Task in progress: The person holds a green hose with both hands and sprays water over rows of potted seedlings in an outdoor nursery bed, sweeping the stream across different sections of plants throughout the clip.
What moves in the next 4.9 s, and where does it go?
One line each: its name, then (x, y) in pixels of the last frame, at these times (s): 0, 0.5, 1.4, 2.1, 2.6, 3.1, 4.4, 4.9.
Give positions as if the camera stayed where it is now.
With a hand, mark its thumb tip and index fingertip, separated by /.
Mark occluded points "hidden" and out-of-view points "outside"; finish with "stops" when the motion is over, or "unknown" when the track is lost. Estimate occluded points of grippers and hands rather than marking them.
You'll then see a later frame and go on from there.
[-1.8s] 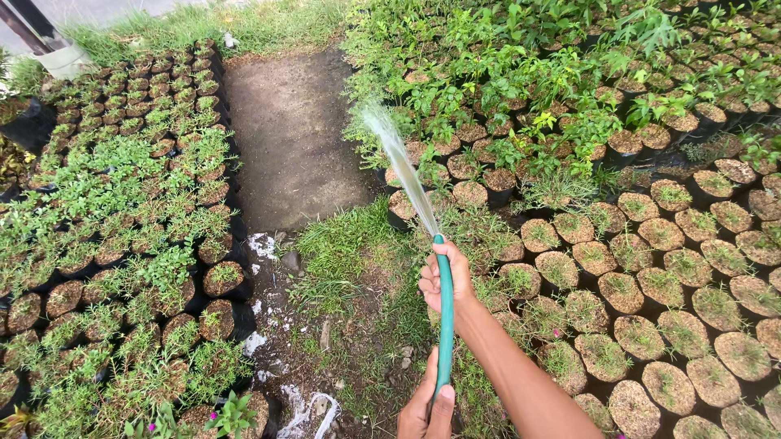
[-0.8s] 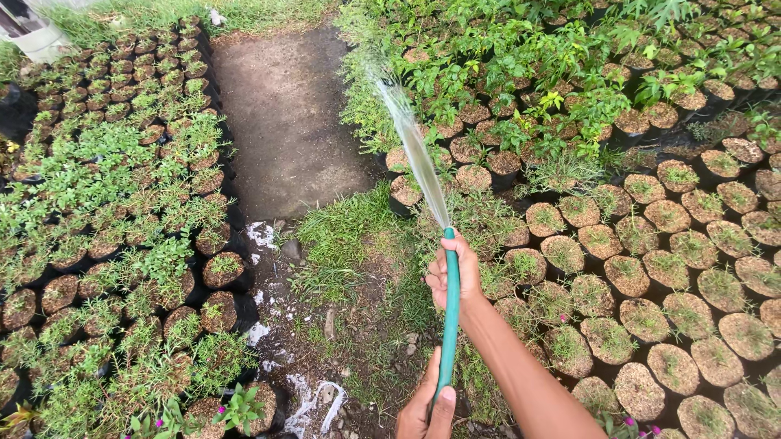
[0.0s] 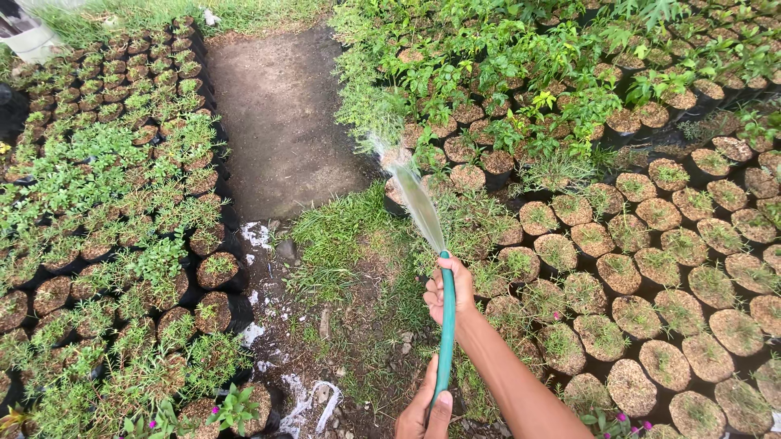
green garden hose: (448, 323) (456, 325) (501, 313) (523, 305) (546, 306) (538, 302) (597, 290) (598, 289)
left hand: (445, 390)/(431, 359) (454, 394)/(438, 359) (493, 390)/(474, 354) (515, 383)/(497, 345) (535, 384)/(515, 344) (530, 381)/(507, 343) (577, 371)/(558, 330) (569, 366)/(555, 326)
right hand: (439, 257)/(442, 263) (449, 256)/(452, 265) (496, 239)/(498, 228) (521, 231)/(525, 224) (548, 230)/(552, 221) (536, 226)/(539, 221) (611, 211)/(616, 196) (625, 214)/(632, 197)

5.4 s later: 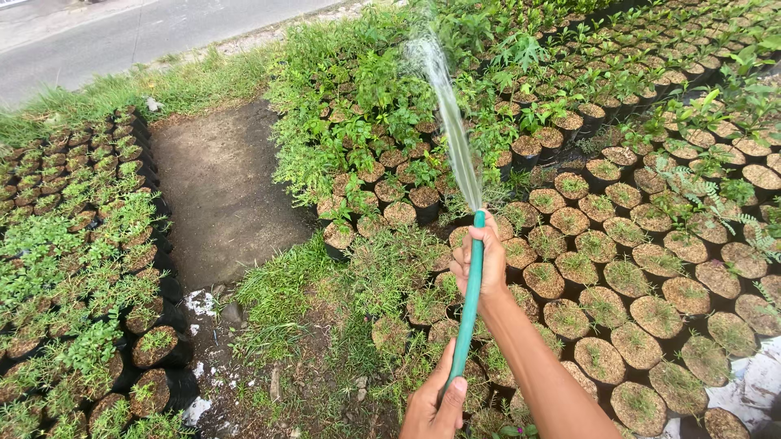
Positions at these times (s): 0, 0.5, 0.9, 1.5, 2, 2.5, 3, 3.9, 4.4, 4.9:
green garden hose: (471, 299) (464, 300) (457, 303) (444, 305) (433, 310) (430, 307) (431, 305) (451, 283) (457, 281) (468, 281)
left hand: (461, 377)/(450, 343) (462, 381)/(449, 344) (459, 385)/(444, 347) (448, 389)/(431, 351) (442, 391)/(424, 354) (437, 391)/(420, 355) (437, 390)/(419, 354) (443, 367)/(432, 329) (438, 358)/(431, 322) (445, 360)/(438, 323)
right hand: (470, 227)/(475, 211) (455, 228)/(457, 212) (446, 233)/(445, 212) (427, 237)/(426, 215) (414, 241)/(412, 223) (411, 236)/(411, 213) (411, 231)/(409, 206) (445, 208)/(451, 185) (462, 207)/(470, 192) (476, 210)/(487, 193)

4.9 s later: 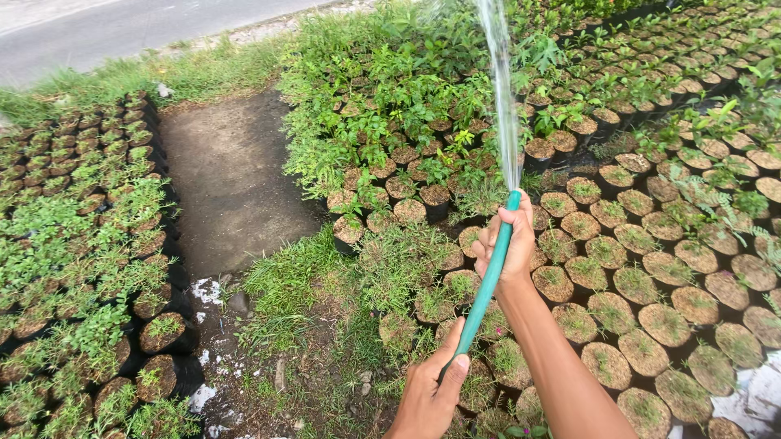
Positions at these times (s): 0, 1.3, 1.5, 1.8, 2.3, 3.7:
green garden hose: (491, 280) (496, 310) (495, 313) (486, 320) (486, 329) (465, 343)
left hand: (466, 357)/(458, 320) (458, 390)/(459, 356) (455, 389)/(457, 354) (450, 397)/(452, 360) (455, 408)/(456, 368) (452, 425)/(446, 387)
right hand: (501, 209)/(512, 193) (509, 242)/(520, 227) (509, 245)/(523, 234) (503, 251)/(513, 236) (497, 258)/(505, 243) (456, 268)/(461, 266)

